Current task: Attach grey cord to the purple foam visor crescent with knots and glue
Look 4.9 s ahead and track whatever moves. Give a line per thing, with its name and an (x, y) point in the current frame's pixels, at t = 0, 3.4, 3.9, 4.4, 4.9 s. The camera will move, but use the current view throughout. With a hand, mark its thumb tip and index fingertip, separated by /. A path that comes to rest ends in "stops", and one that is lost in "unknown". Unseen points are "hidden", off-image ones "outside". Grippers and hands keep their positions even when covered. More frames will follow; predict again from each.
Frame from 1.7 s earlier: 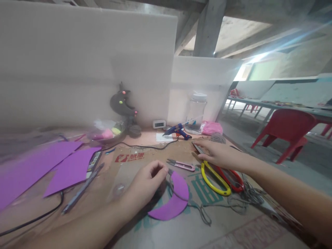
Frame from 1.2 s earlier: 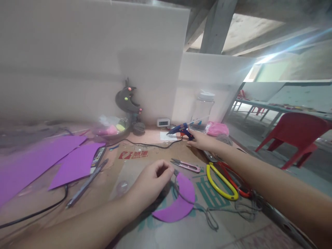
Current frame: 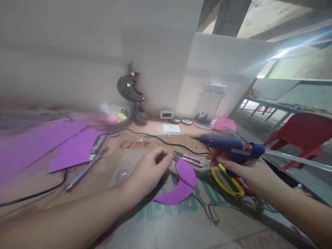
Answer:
blue hot glue gun: (231, 148) (221, 182) stops
right hand: (215, 156)/(212, 156) (206, 182)/(206, 176) (208, 184)/(214, 188) (207, 185)/(214, 187) (208, 184)/(217, 188)

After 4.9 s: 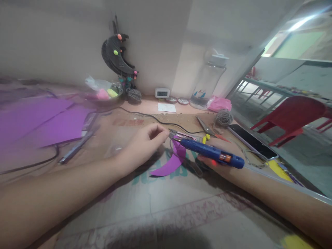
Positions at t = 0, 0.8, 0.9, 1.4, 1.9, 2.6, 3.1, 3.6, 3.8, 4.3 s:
blue hot glue gun: (210, 152) (209, 153) (210, 152) (210, 150) (211, 143) (202, 102) (179, 100) stops
purple foam crescent: (175, 161) (175, 162) (175, 162) (176, 162) (178, 164) (180, 171) (178, 171) (179, 168) (179, 159) (177, 154)
grey cord: (195, 171) (195, 171) (195, 171) (196, 171) (195, 174) (198, 176) (196, 177) (197, 179) (194, 176) (177, 172)
left hand: (169, 132)/(166, 140) (170, 131)/(166, 140) (170, 131)/(166, 140) (170, 133)/(167, 139) (171, 132)/(166, 140) (173, 139)/(170, 146) (174, 140)/(170, 147) (172, 137)/(169, 144) (169, 131)/(166, 138) (166, 127)/(163, 136)
right hand: (198, 154)/(206, 158) (198, 156)/(206, 159) (199, 154)/(207, 158) (198, 152)/(208, 157) (200, 148)/(204, 149) (200, 111)/(202, 107) (178, 104)/(179, 103) (190, 104)/(191, 99) (195, 116)/(191, 114) (188, 208)/(191, 190)

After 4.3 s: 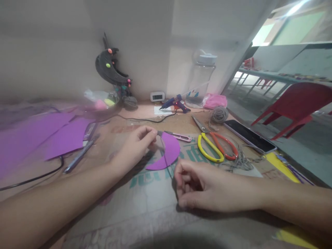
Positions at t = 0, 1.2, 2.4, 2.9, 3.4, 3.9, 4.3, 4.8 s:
purple foam crescent: (171, 155) (170, 166) (172, 170) (174, 175) (175, 183) (177, 187) (177, 190) (178, 181)
grey cord: (170, 173) (174, 146) (174, 149) (175, 149) (175, 152) (175, 153) (175, 154) (175, 150)
left hand: (158, 130)/(156, 139) (163, 137)/(160, 145) (165, 141)/(162, 148) (166, 145)/(162, 152) (168, 150)/(166, 156) (171, 153)/(167, 160) (171, 154)/(167, 160) (170, 147)/(165, 155)
right hand: (179, 206)/(182, 189) (180, 148)/(178, 139) (182, 145)/(183, 150) (181, 145)/(182, 145) (180, 146)/(181, 147) (180, 146)/(181, 148) (179, 148)/(181, 149) (183, 141)/(180, 132)

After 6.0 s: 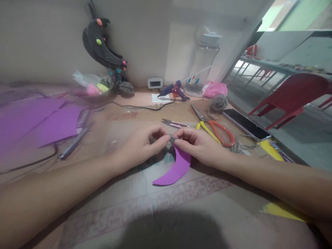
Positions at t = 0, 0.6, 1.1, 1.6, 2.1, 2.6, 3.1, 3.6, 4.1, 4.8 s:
purple foam crescent: (180, 167) (178, 157) (184, 142) (181, 133) (182, 138) (188, 141) (193, 151) (185, 147) (179, 153) (183, 162)
grey cord: (172, 139) (169, 133) (174, 127) (173, 130) (169, 135) (185, 146) (189, 158) (183, 153) (178, 160) (183, 169)
pink thread snips: (174, 124) (174, 124) (174, 124) (174, 124) (174, 124) (174, 124) (175, 125) (201, 97) (173, 137) (173, 137)
left hand: (169, 137)/(166, 143) (166, 131)/(162, 139) (161, 127)/(162, 128) (160, 127)/(164, 126) (164, 123)/(162, 132) (164, 127)/(161, 138) (170, 134)/(162, 144) (166, 132)/(159, 142) (164, 130)/(158, 140) (166, 134)/(159, 144)
right hand: (173, 142)/(173, 144) (177, 131)/(168, 127) (186, 119)/(190, 128) (184, 141)/(183, 135) (190, 138)/(184, 141) (208, 106)/(199, 107) (178, 127)/(173, 124) (208, 97)/(199, 104) (187, 130)/(176, 133) (178, 138)/(174, 138)

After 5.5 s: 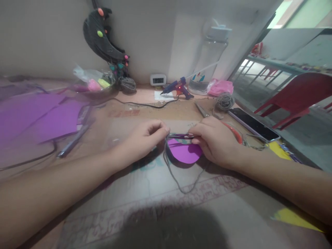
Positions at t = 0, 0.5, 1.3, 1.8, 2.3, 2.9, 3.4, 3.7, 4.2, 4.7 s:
purple foam crescent: (186, 153) (180, 150) (178, 148) (180, 150) (180, 150) (181, 154) (179, 150) stops
pink thread snips: (182, 136) (183, 137) (178, 139) (177, 140) (177, 141) (181, 143) (178, 140) (178, 138) (178, 139) (176, 140)
right hand: (190, 138)/(186, 138) (183, 143)/(176, 129) (188, 139)/(175, 132) (187, 140)/(174, 133) (187, 143)/(175, 134) (185, 146)/(178, 135) (187, 141)/(178, 133) (185, 141)/(178, 132) (187, 141)/(176, 132) (189, 142)/(175, 132)

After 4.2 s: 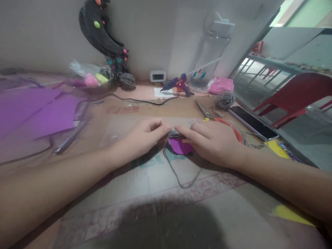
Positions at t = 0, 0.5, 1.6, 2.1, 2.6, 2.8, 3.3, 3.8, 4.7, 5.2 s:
purple foam crescent: (181, 147) (182, 147) (182, 151) (184, 150) (186, 155) (186, 155) (186, 155) (186, 155) (184, 118) (186, 138)
grey cord: (183, 187) (183, 187) (183, 187) (182, 187) (183, 188) (184, 188) (183, 187) (183, 188) (189, 188) (191, 189)
pink thread snips: (178, 136) (176, 137) (180, 143) (186, 130) (183, 131) (184, 129) (182, 130) (184, 129) (189, 135) (198, 139)
left hand: (172, 126)/(162, 138) (173, 126)/(162, 139) (171, 126)/(163, 139) (172, 130)/(165, 138) (176, 132)/(173, 138) (172, 126)/(168, 134) (173, 128)/(172, 133) (154, 110)/(153, 123) (172, 137)/(173, 139) (175, 128)/(174, 131)
right hand: (187, 138)/(177, 129) (190, 139)/(175, 129) (185, 146)/(176, 134) (187, 136)/(180, 124) (185, 134)/(179, 125) (184, 134)/(179, 123) (184, 135)/(179, 125) (184, 135)/(178, 124) (187, 138)/(182, 130) (194, 140)/(182, 135)

